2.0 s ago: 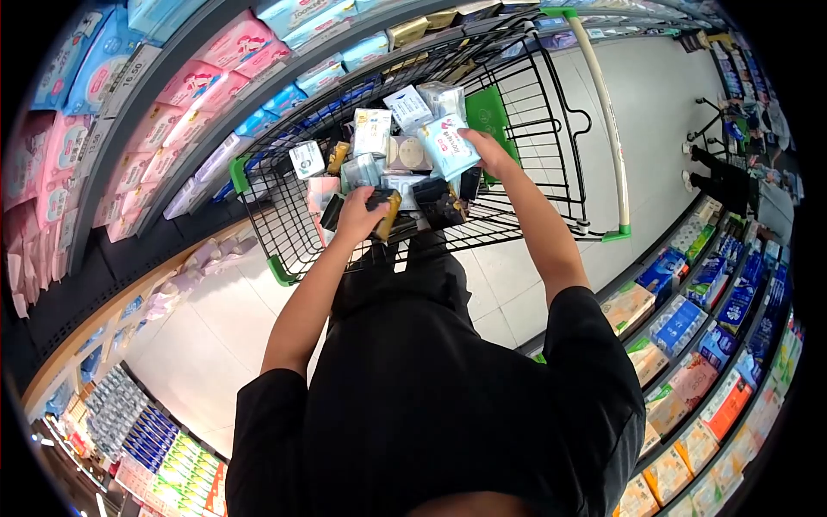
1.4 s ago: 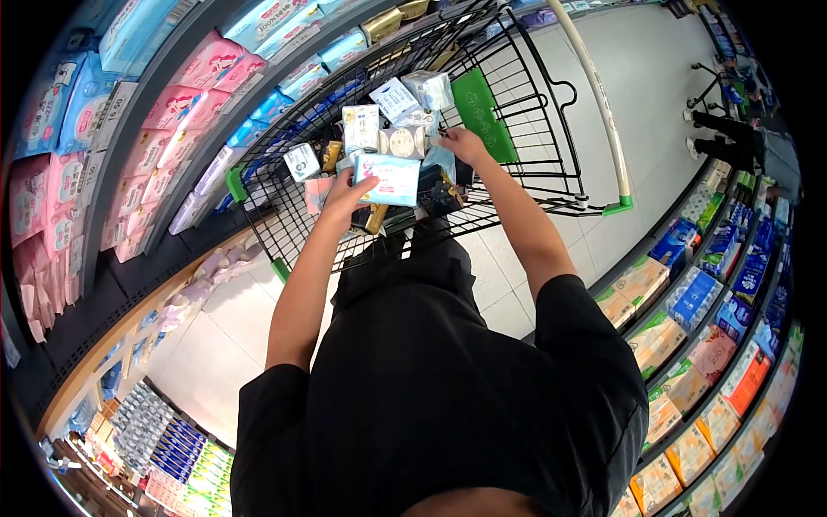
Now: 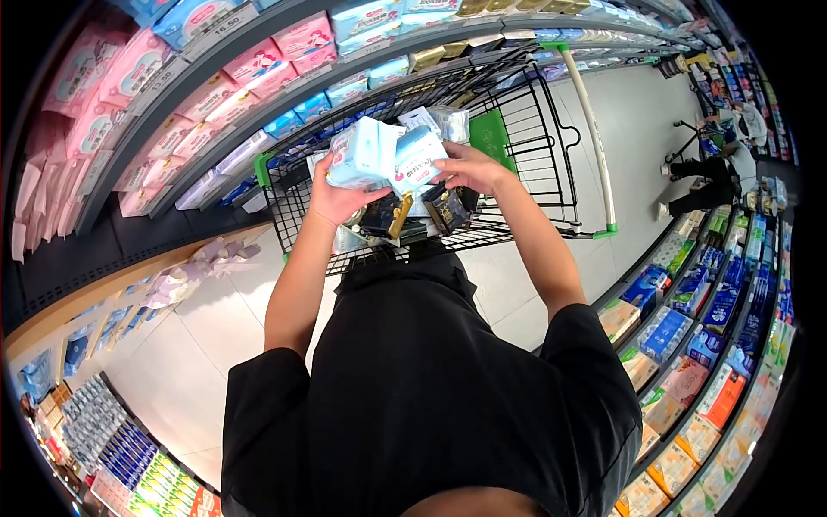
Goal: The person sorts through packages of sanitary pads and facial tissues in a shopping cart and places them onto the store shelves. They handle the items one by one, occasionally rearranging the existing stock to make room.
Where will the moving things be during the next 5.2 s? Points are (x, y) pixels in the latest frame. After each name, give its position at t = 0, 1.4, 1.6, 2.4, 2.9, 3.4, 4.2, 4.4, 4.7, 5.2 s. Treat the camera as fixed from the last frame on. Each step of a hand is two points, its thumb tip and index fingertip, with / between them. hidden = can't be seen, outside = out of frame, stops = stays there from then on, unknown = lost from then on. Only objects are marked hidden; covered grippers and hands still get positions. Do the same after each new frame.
light blue sanitary pad pack: (362, 153) (369, 191) (366, 195) (378, 122) (392, 77) (416, 57) outside stops
light blue sanitary pad pack: (417, 160) outside outside outside outside outside outside outside outside outside
left hand: (330, 154)/(366, 143) (330, 192)/(362, 175) (330, 197)/(358, 179) (340, 123)/(349, 109) (338, 78)/(339, 63) (403, 88)/(377, 30) outside outside outside (296, 254)/(278, 244)
right hand: (437, 161)/(430, 152) outside unknown

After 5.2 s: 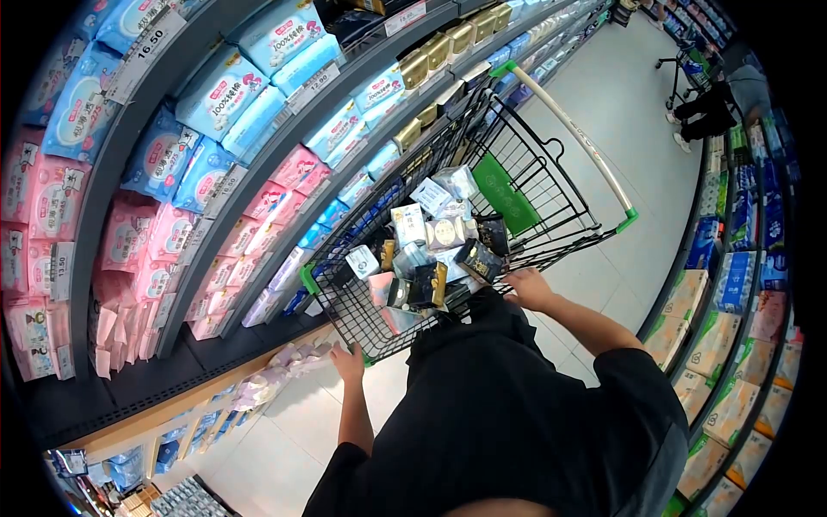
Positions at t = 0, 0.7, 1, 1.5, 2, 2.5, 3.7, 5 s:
black wire shopping cart with green trim: (446, 226) (456, 227) (459, 223) (457, 226) (452, 235) (455, 225) (459, 204) (459, 204)
black and gold sanitary pad pack: (428, 286) (428, 286) (428, 286) (428, 286) (428, 286) (438, 254) (248, 145) (240, 142)
left hand: (357, 344)/(339, 339) (359, 347)/(355, 349) (355, 340)/(352, 343) (363, 337)/(358, 341) (364, 329)/(360, 337) (376, 320)/(370, 327) (259, 156)/(255, 155) (242, 153)/(225, 164)
right hand: (507, 299)/(506, 282) (521, 286)/(523, 276) (525, 281)/(529, 273) (523, 267)/(519, 257) (519, 254)/(507, 247) (438, 253)/(450, 254) (406, 209)/(403, 206) (421, 220)/(418, 222)

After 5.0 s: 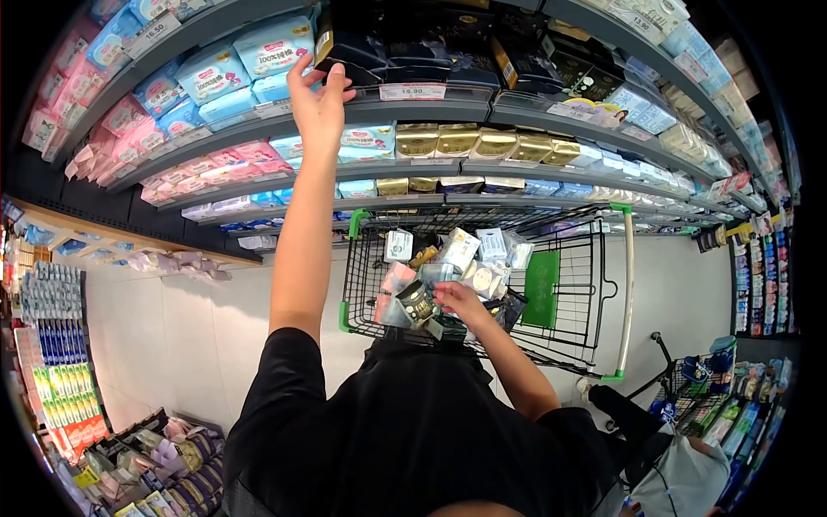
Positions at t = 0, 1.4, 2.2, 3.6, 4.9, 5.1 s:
black and gold sanitary pad pack: (498, 314) (492, 319) (494, 279) hidden hidden hidden
dark green and gold pack: (416, 302) (416, 302) (416, 302) (416, 302) (440, 298) (436, 296)
left hand: (341, 67)/(311, 58) (429, 308)/(432, 300) (475, 296)/(466, 287) unknown
right hand: (440, 293)/(436, 287) (488, 321)/(505, 308) (496, 280)/(490, 271) unknown

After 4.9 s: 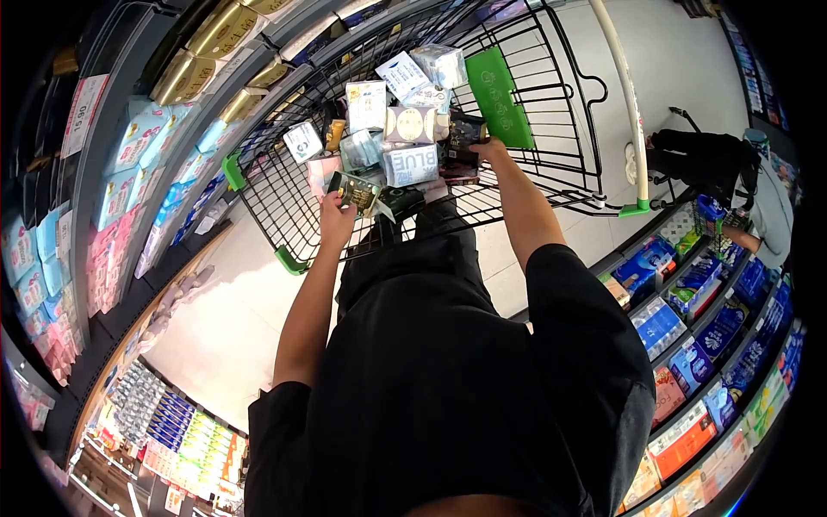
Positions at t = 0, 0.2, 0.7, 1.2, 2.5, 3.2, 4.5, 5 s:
black and gold sanitary pad pack: (465, 138) (467, 137) (434, 104) hidden hidden hidden hidden hidden
dark green and gold pack: (354, 193) (351, 191) (346, 192) (344, 201) (349, 198) (349, 198) (362, 176) (366, 178)
left hand: (354, 205)/(337, 194) (370, 204)/(356, 192) (370, 208)/(361, 200) (348, 221)/(338, 211) (343, 223)/(334, 214) (345, 227)/(336, 218) (349, 181)/(335, 182) (358, 188)/(348, 185)
right hand: (466, 149)/(479, 148) (464, 148)/(475, 150) (450, 106)/(444, 105) unknown

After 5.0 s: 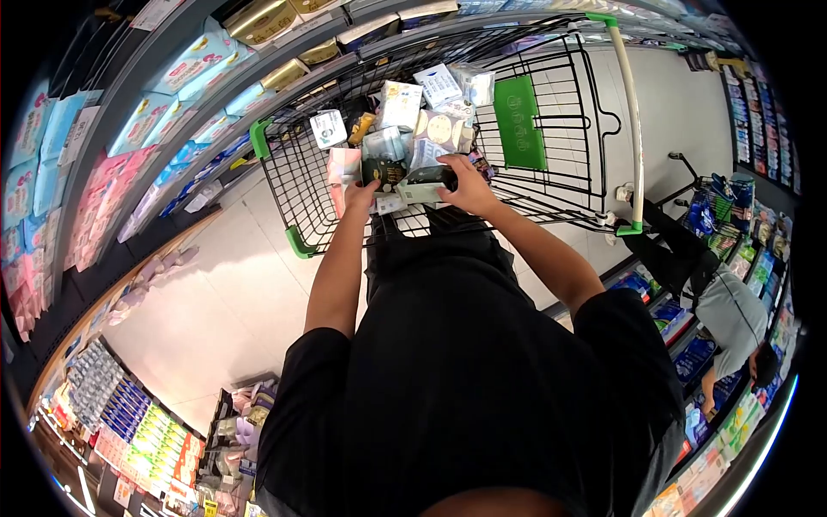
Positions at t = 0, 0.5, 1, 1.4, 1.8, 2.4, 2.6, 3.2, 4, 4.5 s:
black and gold sanitary pad pack: (360, 127) (360, 127) (360, 127) (360, 127) (361, 128) (352, 122) (357, 151) (347, 139) (355, 116) hidden
dark green and gold pack: (384, 174) (355, 187) (371, 201) (369, 204) stops
dark green pack with pale green side: (428, 184) (410, 175) (405, 177) (389, 180) stops
left hand: (378, 181)/(367, 178) (350, 191)/(340, 189) (363, 202)/(356, 196) (363, 207)/(350, 198) (352, 225)/(344, 216) (338, 226)/(331, 214) (325, 206)/(311, 189) (343, 186)/(321, 166) (320, 187)/(316, 158) (348, 225)/(345, 205)
right hand: (440, 191)/(440, 160) (427, 179)/(433, 166) (417, 182)/(428, 169) (394, 190)/(405, 169) (354, 118)/(367, 104) (357, 128)/(370, 109) (379, 143)/(374, 128) (389, 152)/(396, 118) (383, 131)/(388, 87) unknown

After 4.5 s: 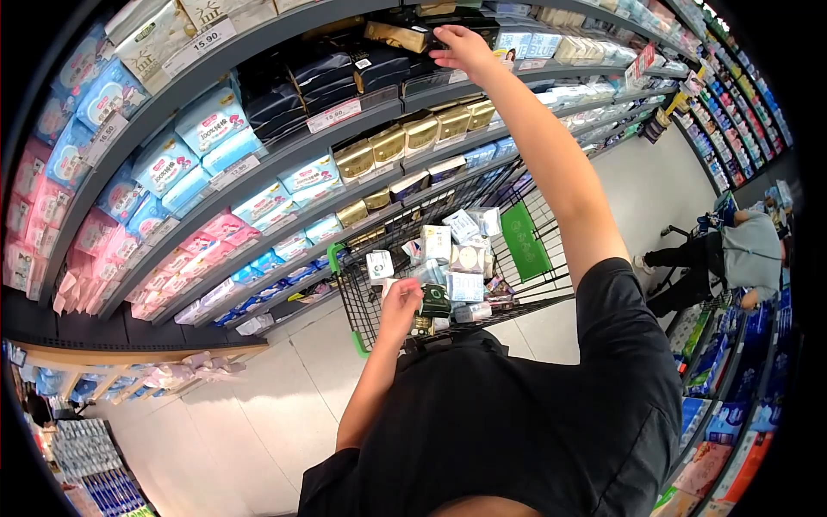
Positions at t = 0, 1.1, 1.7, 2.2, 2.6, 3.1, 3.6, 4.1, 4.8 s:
black wire shopping cart with green trim: (472, 256) (472, 256) (472, 256) (472, 256) (472, 256) (472, 256) (465, 262) (483, 258) (487, 246)
black and gold sanitary pad pack: (403, 36) (423, 25) (437, 41) (416, 40) (415, 39) hidden hidden hidden hidden
left hand: (418, 291)/(414, 282) (404, 309)/(398, 301) (406, 311)/(401, 303) (402, 318)/(397, 310) (405, 320)/(399, 312) (380, 325)/(371, 317) (366, 332)/(350, 329) (383, 330)/(357, 332) (441, 281)/(424, 274)
right hand: (436, 31)/(435, 31) (428, 40)/(440, 25) (474, 29)/(438, 44) (442, 40)/(430, 62) (435, 45)/(431, 67) (446, 249)/(445, 246) (482, 328)/(487, 321) (507, 325)/(507, 318) (524, 294)/(519, 292)

